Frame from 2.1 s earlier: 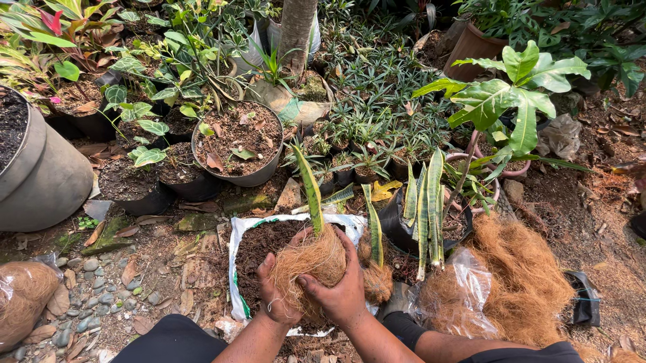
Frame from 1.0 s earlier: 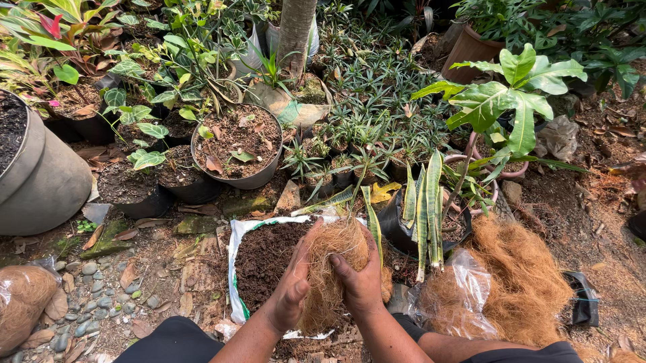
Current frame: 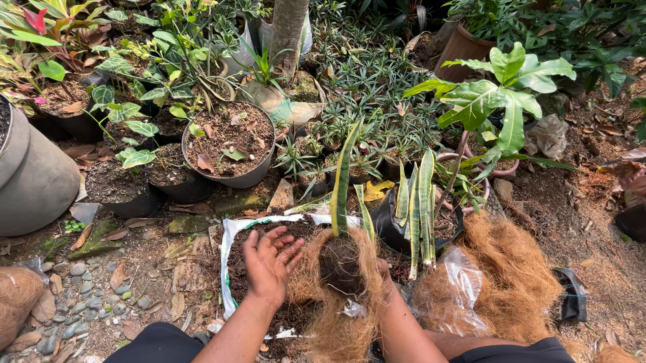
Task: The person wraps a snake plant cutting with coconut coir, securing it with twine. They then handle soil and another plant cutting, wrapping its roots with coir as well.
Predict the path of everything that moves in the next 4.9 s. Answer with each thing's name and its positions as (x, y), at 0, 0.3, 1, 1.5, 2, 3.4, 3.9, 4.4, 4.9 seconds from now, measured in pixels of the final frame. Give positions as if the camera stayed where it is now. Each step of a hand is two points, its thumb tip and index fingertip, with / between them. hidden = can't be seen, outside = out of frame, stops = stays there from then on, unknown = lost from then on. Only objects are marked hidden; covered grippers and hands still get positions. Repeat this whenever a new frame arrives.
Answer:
snake plant cutting with coir-wrapped soil ball: (341, 262) (328, 263) (316, 252) (316, 254) (307, 250) (309, 257) (298, 260) (287, 257) (255, 235)
left hand: (255, 230)/(287, 225) (294, 239)/(312, 231) (330, 273)/(319, 231) (329, 275)/(312, 229) (325, 265)/(303, 225) (316, 265)/(284, 213) (306, 276)/(306, 230) (282, 259)/(282, 216) (252, 226)/(243, 199)
right hand: (361, 261)/(335, 230) (360, 264)/(332, 240) (343, 246)/(336, 215) (343, 238)/(330, 229) (333, 250)/(328, 232) (329, 246)/(325, 226) (318, 256)/(321, 236) (341, 253)/(323, 225) (302, 304)/(294, 276)

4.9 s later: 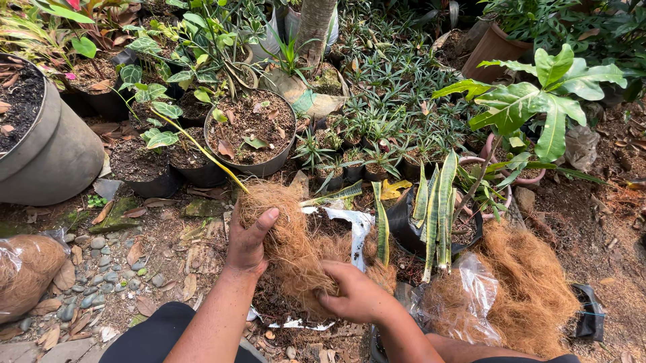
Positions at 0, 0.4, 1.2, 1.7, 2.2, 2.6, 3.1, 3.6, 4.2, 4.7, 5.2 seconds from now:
snake plant cutting with coir-wrapped soil ball: (275, 224) (304, 253) (326, 271) (321, 266) (324, 266) (330, 274) (332, 276) (322, 265) (317, 269) (313, 264) (309, 262)
left hand: (274, 214)/(265, 187) (296, 256)/(312, 218) (319, 294)/(332, 238) (320, 294)/(328, 230) (318, 301)/(331, 227) (326, 316)/(336, 221) (316, 284)/(341, 233) (320, 260)/(332, 237) (304, 251)/(322, 235) (295, 241)/(319, 233) (285, 239)/(319, 240)
right hand: (316, 296)/(310, 268) (377, 317)/(353, 282) (351, 262)/(357, 254) (333, 265)/(333, 242) (321, 284)/(330, 244) (317, 298)/(319, 251) (319, 304)/(341, 237) (312, 287)/(336, 235) (290, 308)/(343, 252) (280, 348)/(318, 289) (322, 307)/(323, 280)

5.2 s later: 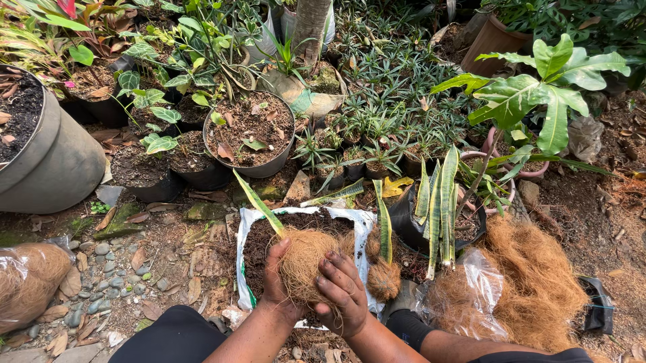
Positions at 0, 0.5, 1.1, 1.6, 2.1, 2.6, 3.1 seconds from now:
snake plant cutting with coir-wrapped soil ball: (307, 262) (312, 269) (302, 264) (314, 272) (320, 276) (324, 275) (331, 261)
left hand: (283, 240)/(318, 240) (292, 246)/(326, 241) (281, 239)/(300, 222) (307, 258)/(324, 237) (311, 270)/(326, 246) (308, 266)/(327, 246) (318, 254)/(318, 228)
right hand: (320, 308)/(321, 280) (348, 271)/(339, 258) (322, 314)/(333, 254) (339, 269)/(338, 256) (338, 295)/(347, 250) (312, 313)/(353, 257) (319, 284)/(346, 240)

